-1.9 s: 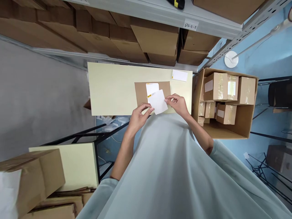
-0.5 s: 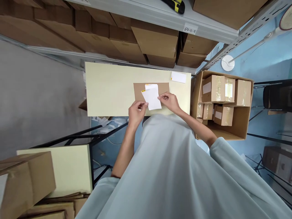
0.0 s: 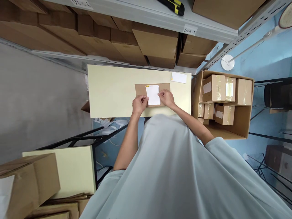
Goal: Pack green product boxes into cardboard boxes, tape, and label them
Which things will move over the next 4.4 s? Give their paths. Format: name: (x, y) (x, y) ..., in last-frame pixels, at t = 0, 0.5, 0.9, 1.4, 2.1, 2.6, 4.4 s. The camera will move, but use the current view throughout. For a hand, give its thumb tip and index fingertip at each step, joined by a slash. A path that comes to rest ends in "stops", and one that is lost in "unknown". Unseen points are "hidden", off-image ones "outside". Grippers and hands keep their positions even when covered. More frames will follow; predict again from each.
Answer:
white shipping label: (153, 95) (154, 95) (153, 95) (154, 95) (153, 95) (153, 96) (184, 118)
small taped cardboard box: (153, 96) (153, 96) (153, 96) (153, 96) (153, 96) (153, 96) (179, 121)
left hand: (147, 98)/(148, 100) (147, 98)/(147, 101) (148, 97)/(147, 101) (154, 99)/(152, 90) (154, 102)/(150, 91) (150, 99)/(150, 91) (169, 127)/(165, 116)
right hand: (159, 94)/(159, 96) (159, 94)/(159, 96) (159, 94)/(159, 96) (153, 102)/(152, 92) (155, 99)/(155, 89) (158, 96)/(155, 88) (189, 139)/(191, 125)

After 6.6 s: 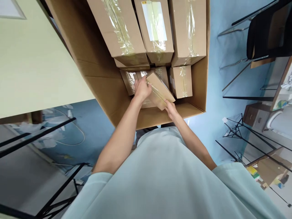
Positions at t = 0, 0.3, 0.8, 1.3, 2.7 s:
small taped cardboard box: (159, 91) (164, 82) (162, 81) (162, 81) hidden
left hand: (151, 85)/(148, 77) (162, 80)/(163, 72) (98, 142)/(102, 130) outside outside
right hand: (163, 98)/(164, 98) (166, 93)/(166, 92) (135, 115)/(138, 112) outside outside

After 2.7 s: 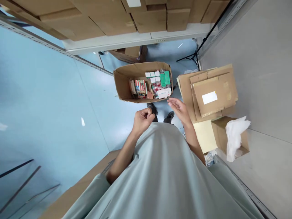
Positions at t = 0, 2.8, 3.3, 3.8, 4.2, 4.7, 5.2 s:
green product box with pink item: hidden (150, 88) (144, 88) (134, 87) (132, 81) (151, 112) (174, 175)
right hand: (167, 103)/(168, 100) (147, 89)/(149, 89) unknown

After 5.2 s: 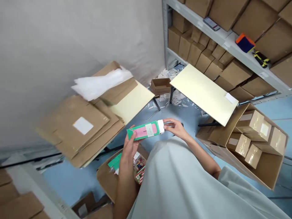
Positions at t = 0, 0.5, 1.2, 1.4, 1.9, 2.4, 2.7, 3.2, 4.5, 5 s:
green product box with pink item: (145, 130) (192, 93) (197, 79) (193, 80) (193, 77) stops
left hand: (136, 132)/(134, 125) (180, 87)/(181, 90) (189, 74)/(190, 79) (190, 79)/(189, 81) (192, 74)/(190, 75) (192, 74)/(192, 74) (194, 73)/(193, 74) (193, 78)/(194, 77) (192, 78)/(195, 77) (193, 77)/(196, 75)
right hand: (162, 128)/(161, 124) (200, 96)/(200, 91) (199, 81)/(205, 79) (195, 82)/(198, 77) (192, 79)/(196, 77) (195, 77)/(195, 76) (196, 78)/(195, 77) (195, 79)/(195, 77) (195, 80)/(194, 78) (197, 76)/(196, 78)

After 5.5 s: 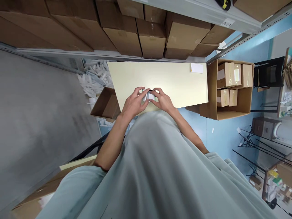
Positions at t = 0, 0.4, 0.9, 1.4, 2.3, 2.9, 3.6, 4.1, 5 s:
left hand: (148, 100)/(149, 89) (147, 100)/(151, 94) (148, 101)/(151, 93) (149, 101)/(151, 94) (151, 101)/(150, 96) (150, 99)/(150, 94) (148, 97)/(150, 93) (151, 99)/(149, 95) (152, 103)/(150, 100)
right hand: (150, 100)/(148, 93) (153, 98)/(151, 92) (150, 98)/(149, 92) (150, 98)/(148, 90) (150, 98)/(148, 91) (151, 97)/(148, 91) (147, 104)/(147, 100) (150, 103)/(151, 98) (149, 102)/(149, 101)

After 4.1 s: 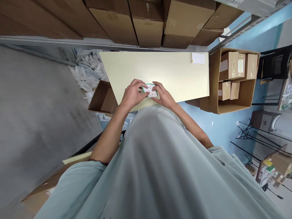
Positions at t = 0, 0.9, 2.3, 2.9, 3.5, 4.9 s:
green product box with pink item: (150, 91) (146, 92) (161, 85) (167, 86) (159, 82) (143, 82)
left hand: (149, 93)/(148, 88) (151, 97)/(148, 94) (154, 96)/(153, 94) (170, 97)/(165, 94) (159, 94)/(154, 84) (137, 94)/(136, 85)
right hand: (149, 98)/(149, 92) (148, 96)/(147, 95) (168, 64)/(163, 68) (170, 70)/(167, 67) (161, 69)/(163, 61) (137, 66)/(143, 58)

